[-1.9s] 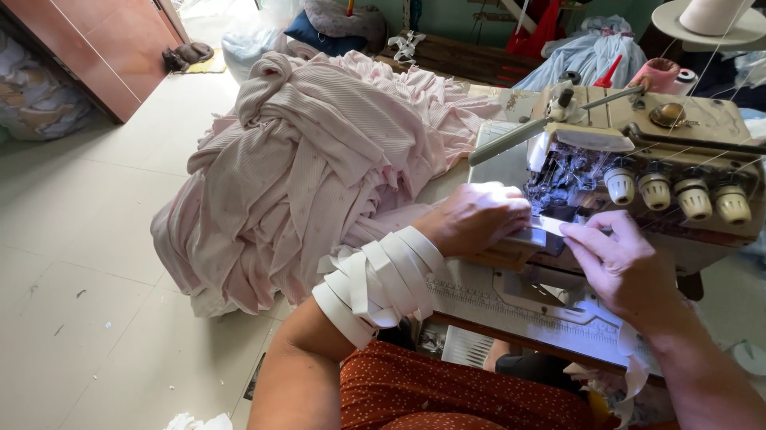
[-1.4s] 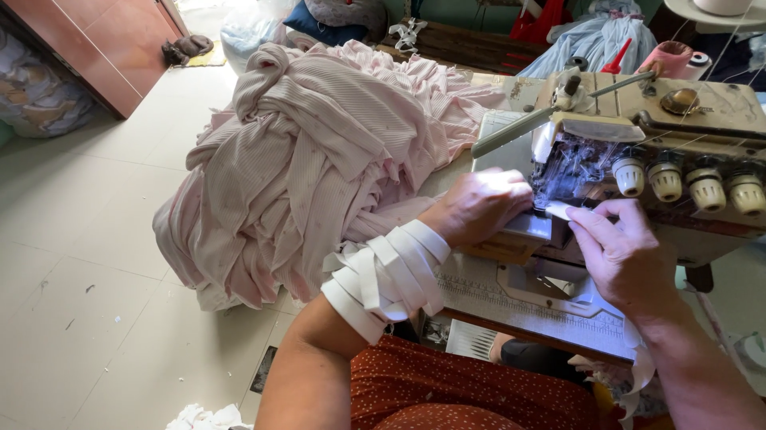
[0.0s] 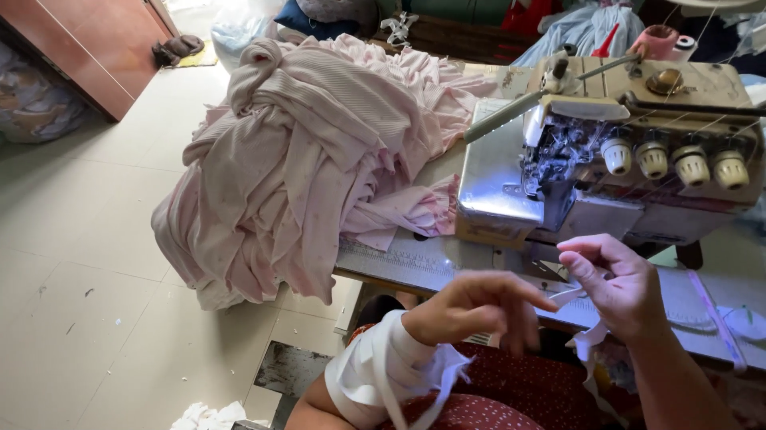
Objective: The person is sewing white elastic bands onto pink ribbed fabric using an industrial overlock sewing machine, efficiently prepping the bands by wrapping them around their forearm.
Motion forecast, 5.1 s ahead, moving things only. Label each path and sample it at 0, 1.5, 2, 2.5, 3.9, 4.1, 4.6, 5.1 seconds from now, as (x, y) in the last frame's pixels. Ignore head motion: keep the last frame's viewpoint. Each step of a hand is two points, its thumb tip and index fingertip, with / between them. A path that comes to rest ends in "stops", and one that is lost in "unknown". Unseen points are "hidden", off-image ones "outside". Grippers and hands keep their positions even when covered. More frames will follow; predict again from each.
white elastic band strip: (574, 299) (459, 283) (451, 280) (505, 289) (515, 290) (516, 290) (508, 300) (520, 323)
left hand: (501, 306)/(546, 295) (354, 267)/(350, 264) (349, 266)/(345, 257) (357, 262)/(358, 254) (364, 264)/(367, 253) (363, 265)/(366, 253) (344, 278)/(342, 271) (471, 319)/(475, 311)

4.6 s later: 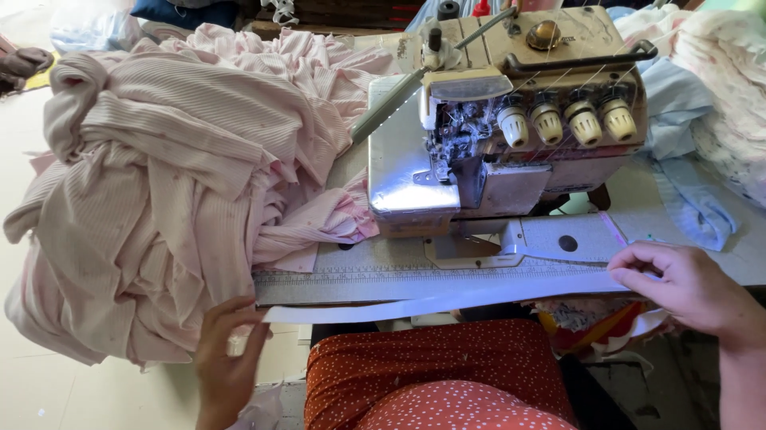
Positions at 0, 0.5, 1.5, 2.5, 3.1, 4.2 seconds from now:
white elastic band strip: (443, 300) (456, 334) (459, 320) (445, 196) (444, 187) (492, 270)
left hand: (262, 327)/(256, 321) (402, 353)/(404, 342) (456, 331)/(450, 320) (422, 201)/(422, 202) (423, 192)/(422, 193) (473, 331)/(489, 316)
right hand: (616, 277)/(611, 280) (495, 312)/(497, 321) (474, 316)/(476, 322) (470, 198)/(460, 190) (461, 187)/(455, 178) (490, 214)/(479, 222)

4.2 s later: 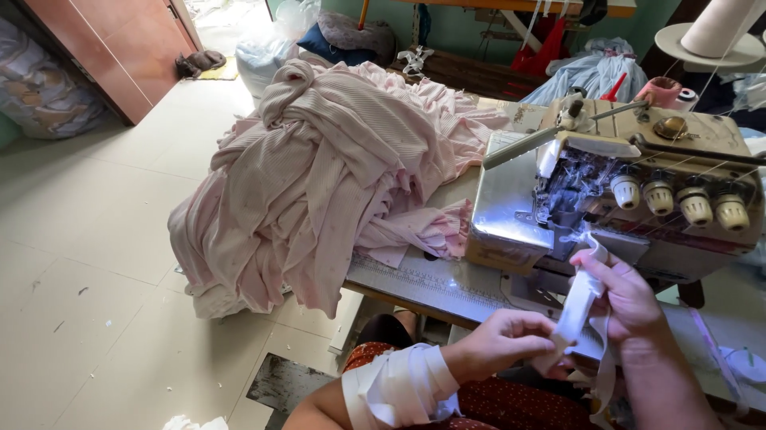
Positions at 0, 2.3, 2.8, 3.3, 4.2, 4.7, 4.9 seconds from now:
white elastic band strip: (579, 305) (462, 309) (459, 300) (516, 316) (524, 318) (525, 325) (540, 338)
left hand: (551, 348)/(569, 341) (359, 281)/(359, 275) (358, 283)/(359, 273) (371, 276)/(374, 265) (378, 283)/(382, 269) (372, 283)/(376, 275) (357, 291)/(356, 289)

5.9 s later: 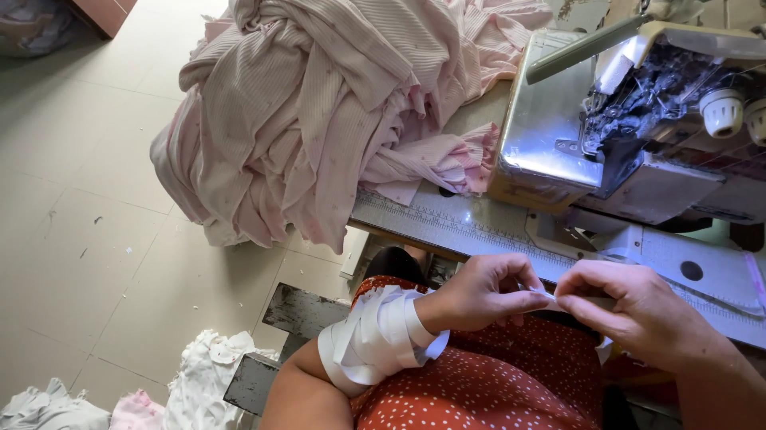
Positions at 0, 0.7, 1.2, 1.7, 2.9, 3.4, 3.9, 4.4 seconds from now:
white elastic band strip: (548, 300) (563, 298) (566, 261) (597, 173) (672, 326) outside outside outside
left hand: (544, 303)/(538, 297) (543, 296)/(548, 256) (557, 274)/(558, 262) (580, 206)/(590, 187) (572, 111)/(564, 117) (586, 229)/(590, 221) (716, 313)/(683, 311) outside
right hand: (563, 302)/(560, 306) (574, 260)/(569, 249) (579, 259)/(572, 267) (604, 174)/(604, 181) (651, 185)/(654, 176) unknown

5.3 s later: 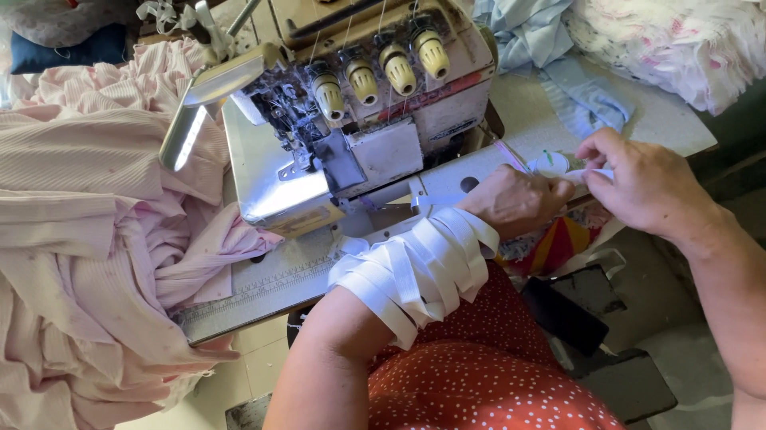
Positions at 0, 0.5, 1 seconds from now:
white elastic band strip: (579, 177) (575, 178) (567, 186)
left hand: (562, 199)/(550, 197) (539, 188)/(528, 194) (554, 189)/(540, 183)
right hand: (590, 174)/(588, 153) (591, 181)/(590, 154) (572, 194)/(555, 170)

